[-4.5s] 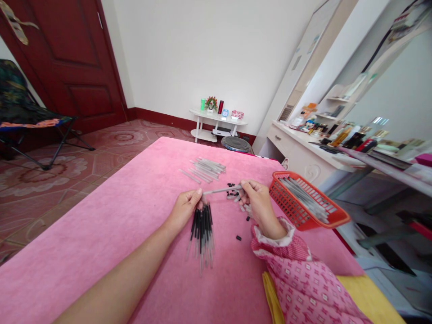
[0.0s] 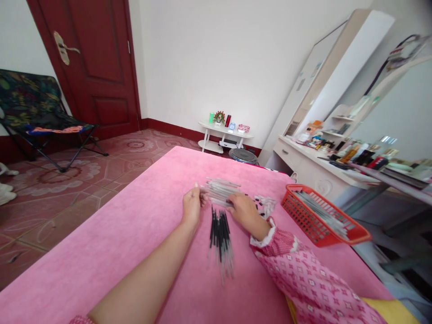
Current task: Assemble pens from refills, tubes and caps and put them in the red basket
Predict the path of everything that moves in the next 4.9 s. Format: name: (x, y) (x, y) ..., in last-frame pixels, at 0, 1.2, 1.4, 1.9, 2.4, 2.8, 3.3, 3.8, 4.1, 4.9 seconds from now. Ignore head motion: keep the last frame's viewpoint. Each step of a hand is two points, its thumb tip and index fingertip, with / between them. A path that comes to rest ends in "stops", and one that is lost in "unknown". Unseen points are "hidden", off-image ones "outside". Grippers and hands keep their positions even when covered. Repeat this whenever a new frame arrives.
clear pen tube: (215, 197) (201, 190) (203, 190) (202, 188) (201, 188) (202, 187) (216, 195) (211, 192) (214, 195) (217, 197)
black ink refill: hidden hidden hidden (211, 231) (238, 191) (239, 191) (233, 197) hidden hidden hidden
small black pen end piece: (259, 254) (259, 254) (259, 254) (259, 254) (259, 254) (259, 254) (259, 254) (246, 240) (242, 202) (240, 201)
left hand: (199, 184)/(208, 192) (201, 186)/(202, 186) (201, 187)/(201, 186) (199, 187)/(200, 186) (198, 187)/(198, 185) (200, 187)/(200, 186) (217, 193)/(217, 191) (214, 192)/(213, 191) (218, 195)/(219, 193) (223, 198)/(221, 195)
right hand: (228, 207)/(228, 204) (207, 251)/(204, 256) (208, 250)/(203, 257) (205, 252)/(207, 260) (259, 192)/(260, 190) (261, 192)/(263, 190) (247, 207)/(246, 204) (248, 246)/(244, 247) (240, 204)/(239, 205) (240, 204)/(239, 201)

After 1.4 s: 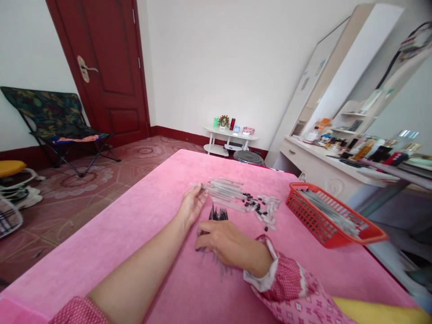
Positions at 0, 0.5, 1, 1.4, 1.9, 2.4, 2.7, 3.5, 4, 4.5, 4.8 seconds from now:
clear pen tube: (203, 188) (202, 187) (202, 186) (203, 186) (215, 192) (211, 190) (214, 193) (216, 194) stops
black ink refill: hidden (210, 227) (234, 185) (235, 185) (230, 192) hidden hidden hidden hidden hidden hidden
small black pen end piece: (259, 252) (259, 252) (259, 252) (259, 252) (259, 252) (247, 235) (241, 197) (239, 197) (239, 197) hidden hidden
left hand: (201, 185)/(202, 184) (200, 185)/(200, 184) (199, 185)/(199, 183) (201, 185)/(201, 184) (216, 191)/(217, 188) (214, 190)/(213, 188) (218, 192)/(218, 190) (222, 194)/(221, 192) stops
right hand: (206, 245)/(202, 252) (204, 246)/(206, 254) (254, 186)/(255, 183) (256, 185)/(258, 183) (244, 202)/(244, 200) (248, 243)/(244, 243) (238, 200)/(238, 200) (239, 200)/(238, 197) (238, 199)/(237, 199) (236, 199)/(236, 207) (237, 197)/(237, 207)

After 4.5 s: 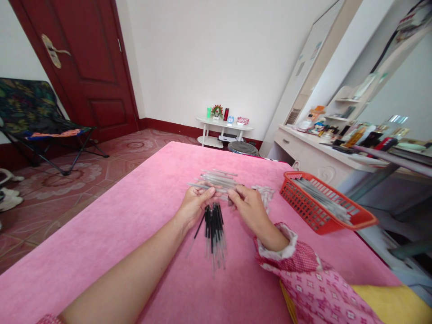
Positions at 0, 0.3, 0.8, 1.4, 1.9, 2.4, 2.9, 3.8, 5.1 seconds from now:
clear pen tube: (209, 190) (210, 190) (209, 189) (209, 189) (208, 187) (216, 193) (222, 194) (224, 195) (313, 180)
clear pen cap: hidden hidden hidden hidden (258, 201) (257, 184) (249, 183) (241, 189) hidden
left hand: (216, 190)/(213, 187) (216, 190)/(213, 187) (216, 190)/(214, 187) (216, 190)/(214, 187) (211, 185)/(218, 184) (220, 191)/(224, 195) (222, 194)/(224, 201) (224, 197)/(225, 203) (199, 179)/(212, 186)
right hand: (229, 192)/(229, 200) (229, 190)/(229, 200) (229, 192)/(229, 196) (230, 189)/(231, 201) (259, 205)/(258, 205) (253, 189)/(252, 191) (251, 184)/(245, 180) (242, 191)/(236, 191) (305, 178)/(305, 178)

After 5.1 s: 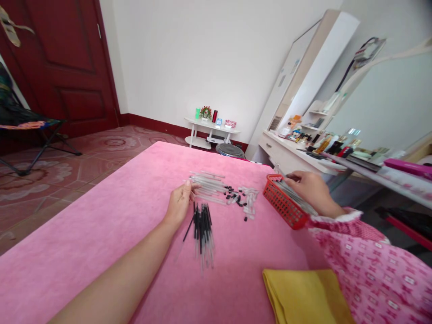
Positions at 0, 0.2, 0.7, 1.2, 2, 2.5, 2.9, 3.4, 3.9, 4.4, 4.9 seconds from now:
clear pen tube: (290, 182) (297, 189) hidden hidden hidden hidden hidden hidden hidden hidden hidden
clear pen tube: hidden hidden hidden (205, 193) (186, 184) (183, 183) (182, 181) (182, 182) stops
black ink refill: hidden hidden hidden hidden hidden (211, 223) (210, 210) (208, 212) (207, 211) (214, 210) (212, 186)
left hand: (189, 181)/(201, 188) (188, 180)/(201, 186) (185, 179)/(197, 186) (189, 180)/(200, 188) (192, 182)/(195, 185) (191, 181)/(191, 182) (185, 179)/(187, 178) (185, 179)/(188, 178) (186, 179)/(188, 179) (190, 182)/(192, 184) (187, 181)/(186, 181)
right hand: (284, 180)/(284, 180) (303, 188)/(306, 190) (231, 197)/(229, 197) (223, 201)/(221, 198) (209, 215)/(215, 218) (216, 232)/(220, 237) (220, 222)/(221, 228) (219, 225)/(221, 230) (219, 225)/(221, 230) (228, 219)/(230, 224) (229, 192)/(229, 196)

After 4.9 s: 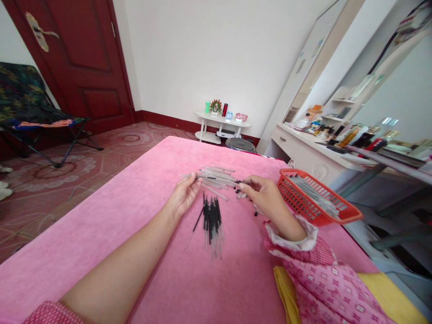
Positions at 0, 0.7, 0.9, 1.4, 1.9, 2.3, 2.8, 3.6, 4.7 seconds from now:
clear pen tube: (195, 176) (195, 177) (197, 177) (205, 181) (208, 184) (211, 185) (210, 184) (210, 184) (216, 186)
small black pen end piece: hidden (251, 197) (250, 196) (229, 190) (228, 191) hidden hidden hidden hidden
left hand: (196, 175)/(196, 174) (196, 175)/(195, 174) (198, 176)/(198, 175) (210, 182)/(211, 181) (213, 184)/(214, 183) (216, 187)/(215, 184) (216, 187)/(215, 184) (216, 187)/(215, 185) (218, 185)/(217, 193)
right hand: (239, 186)/(239, 190) (255, 201)/(252, 199) (252, 199)/(251, 199) (230, 194)/(229, 191) (228, 194)/(228, 191) (231, 186)/(229, 196) (228, 190)/(229, 200) (227, 190)/(228, 200) (256, 188)/(255, 187)

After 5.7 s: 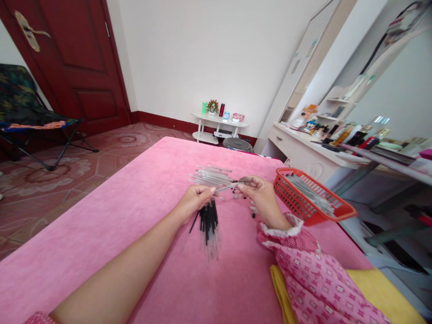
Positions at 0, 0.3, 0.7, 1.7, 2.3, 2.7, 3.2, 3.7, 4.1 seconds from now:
clear pen tube: (218, 189) (218, 189) (220, 192) (329, 175) hidden hidden hidden hidden hidden
clear pen tube: hidden hidden hidden hidden hidden (209, 184) (193, 177) stops
left hand: (216, 188)/(216, 203) (215, 189)/(214, 203) (221, 195)/(224, 197) (196, 176)/(206, 180) (194, 175)/(205, 181) (197, 175)/(205, 183) (201, 177)/(202, 180) (197, 176)/(198, 179) (195, 175)/(197, 180)
right hand: (238, 185)/(240, 182) (238, 185)/(239, 183) (235, 189)/(237, 189) (336, 175)/(338, 174) (245, 189)/(242, 187) (223, 194)/(223, 193) (218, 200)/(222, 204) (224, 215)/(226, 220) (224, 213)/(227, 217)

